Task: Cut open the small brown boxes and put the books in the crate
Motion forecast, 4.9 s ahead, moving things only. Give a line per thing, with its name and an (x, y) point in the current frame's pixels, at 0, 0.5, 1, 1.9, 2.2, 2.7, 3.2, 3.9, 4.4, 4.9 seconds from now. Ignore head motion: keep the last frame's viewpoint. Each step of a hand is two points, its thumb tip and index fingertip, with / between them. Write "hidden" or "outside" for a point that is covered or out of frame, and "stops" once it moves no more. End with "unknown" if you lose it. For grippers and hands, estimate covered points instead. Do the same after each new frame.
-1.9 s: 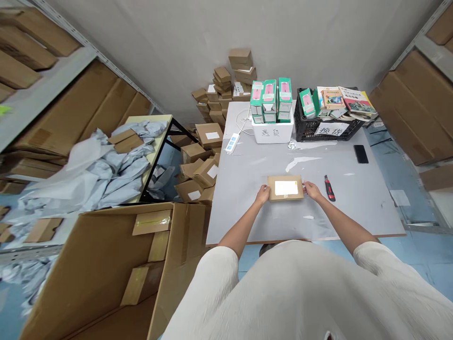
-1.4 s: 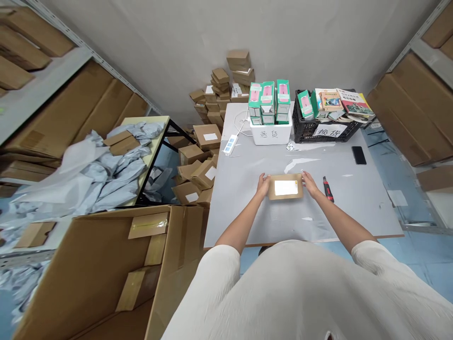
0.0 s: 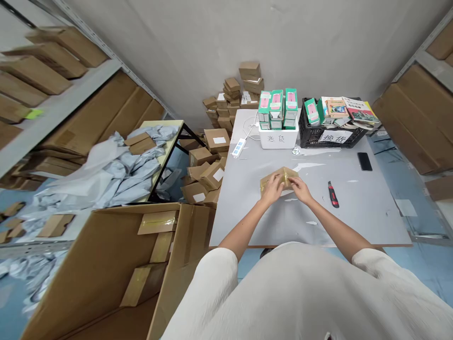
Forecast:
small brown taped cardboard box: (280, 180) (273, 181) (297, 181) (283, 182) (285, 186) stops
red and black utility knife: (333, 195) (333, 195) (333, 195) (333, 195) (333, 195) (333, 195) (330, 190) (320, 182) (289, 184) (286, 185)
left hand: (281, 183)/(283, 176) (265, 186)/(268, 179) (287, 183)/(290, 178) (269, 185)/(268, 176) (271, 192)/(270, 182) (273, 191)/(271, 182) (273, 190)/(270, 183) (274, 191)/(271, 183) (275, 188)/(274, 182) (276, 189)/(275, 182)
right hand: (291, 184)/(286, 178) (282, 187)/(282, 181) (307, 184)/(306, 177) (293, 193)/(290, 185) (297, 196)/(293, 190) (317, 190)/(314, 186) (328, 197)/(330, 195) (319, 182)/(317, 182) (291, 186)/(288, 184) (289, 186)/(286, 185)

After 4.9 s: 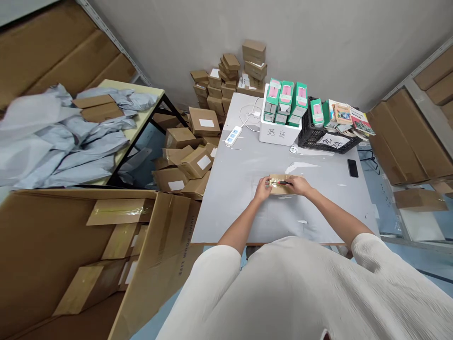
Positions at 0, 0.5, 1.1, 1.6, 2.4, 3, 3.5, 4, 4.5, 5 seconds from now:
red and black utility knife: (285, 183) (283, 182) (283, 180) (282, 180) (283, 181) (290, 181) (303, 184) (303, 185) (309, 185) (313, 187)
left hand: (272, 186)/(271, 179) (270, 186)/(270, 178) (271, 186)/(271, 178) (271, 186)/(271, 178) (270, 186)/(271, 178) (270, 186)/(271, 179) (270, 186)/(272, 179) (289, 196)/(291, 188) stops
right hand: (287, 185)/(284, 183) (285, 183)/(282, 183) (285, 182)/(284, 182) (286, 181)/(284, 182) (288, 182)/(286, 182) (295, 184)/(293, 183) (308, 184)/(305, 185) (308, 186)/(305, 186) (315, 186)/(310, 188) (317, 190)/(313, 191)

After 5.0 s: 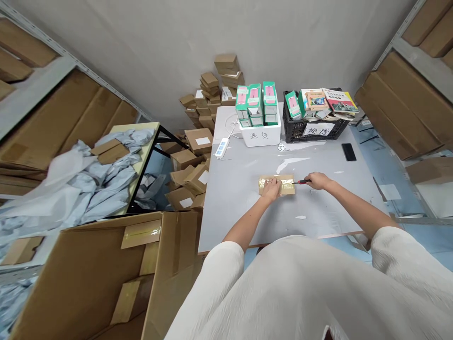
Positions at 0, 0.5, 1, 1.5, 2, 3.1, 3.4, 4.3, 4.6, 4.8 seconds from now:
red and black utility knife: (303, 181) (300, 185) (300, 187) (299, 186) (300, 188) (299, 187) (298, 186) (292, 176) (278, 177) (282, 176)
left hand: (279, 196)/(281, 186) (282, 197)/(283, 186) (283, 196)/(284, 186) (283, 196)/(285, 187) (283, 195)/(285, 187) (278, 185)/(283, 174) (278, 186)/(283, 174) (275, 189)/(274, 180) (272, 193)/(271, 188) (269, 191)/(269, 189)
right hand: (307, 183)/(305, 184) (302, 187)/(299, 188) (300, 191)/(298, 191) (299, 191)/(299, 191) (298, 192)/(297, 192) (301, 190)/(295, 185) (300, 189)/(295, 184) (293, 180)/(291, 176) (280, 179)/(279, 178) (284, 180)/(282, 178)

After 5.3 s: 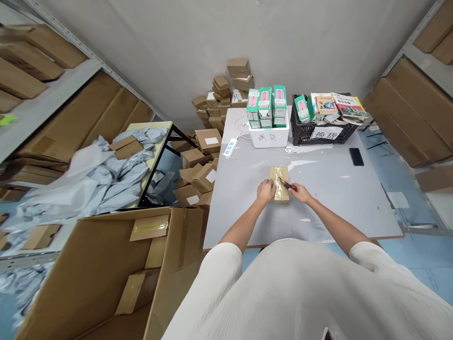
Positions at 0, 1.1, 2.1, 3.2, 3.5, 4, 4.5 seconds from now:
red and black utility knife: (289, 186) (295, 184) (298, 182) (296, 183) (299, 183) (298, 188) (299, 189)
left hand: (274, 186)/(273, 184) (277, 194)/(278, 186) stops
right hand: (289, 189)/(288, 187) (292, 184)/(291, 185) (299, 183)/(297, 184) (301, 183)/(299, 184) (301, 185)/(299, 185) (299, 191)/(299, 192) (299, 193)/(300, 195)

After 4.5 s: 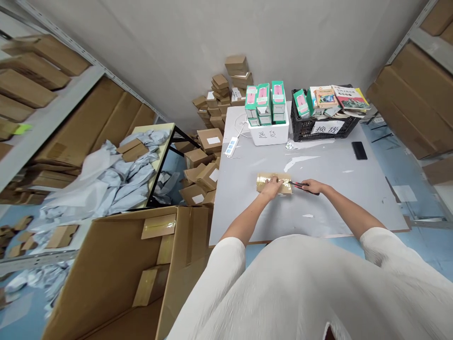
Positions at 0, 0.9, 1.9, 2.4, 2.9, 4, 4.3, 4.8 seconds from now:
red and black utility knife: (301, 185) (304, 184) (304, 187) (308, 184) (301, 182) (307, 174) (311, 176) (325, 178)
left hand: (277, 193)/(283, 183) (288, 193)/(290, 184) (288, 193)/(291, 184) (288, 188)/(287, 179) (280, 180)/(282, 169) (282, 180)/(284, 171) (283, 182)/(283, 173) (276, 190)/(278, 181)
right hand: (300, 189)/(302, 191) (304, 187)/(304, 189) (303, 191)/(303, 192) (304, 186)/(306, 188) (302, 185)/(299, 182) (309, 181)/(306, 176) (313, 182)/(312, 179) (323, 185)/(326, 183)

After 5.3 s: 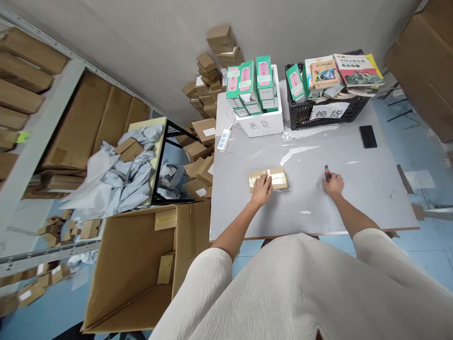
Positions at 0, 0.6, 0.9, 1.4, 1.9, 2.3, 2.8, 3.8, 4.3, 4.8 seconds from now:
left hand: (270, 187)/(272, 177) (256, 186)/(252, 174) (259, 189)/(256, 175) (260, 190)/(257, 176) (259, 190)/(262, 182) (261, 200)/(264, 194) (264, 198)/(266, 185) (264, 197)/(260, 172) stops
right hand: (323, 179)/(328, 175) (283, 177)/(281, 164) (285, 180)/(285, 168) (287, 165)/(291, 162) (286, 170)/(287, 173) (282, 176)/(287, 173) (280, 180)/(285, 170) (297, 175)/(297, 163) (285, 177)/(282, 172) unknown

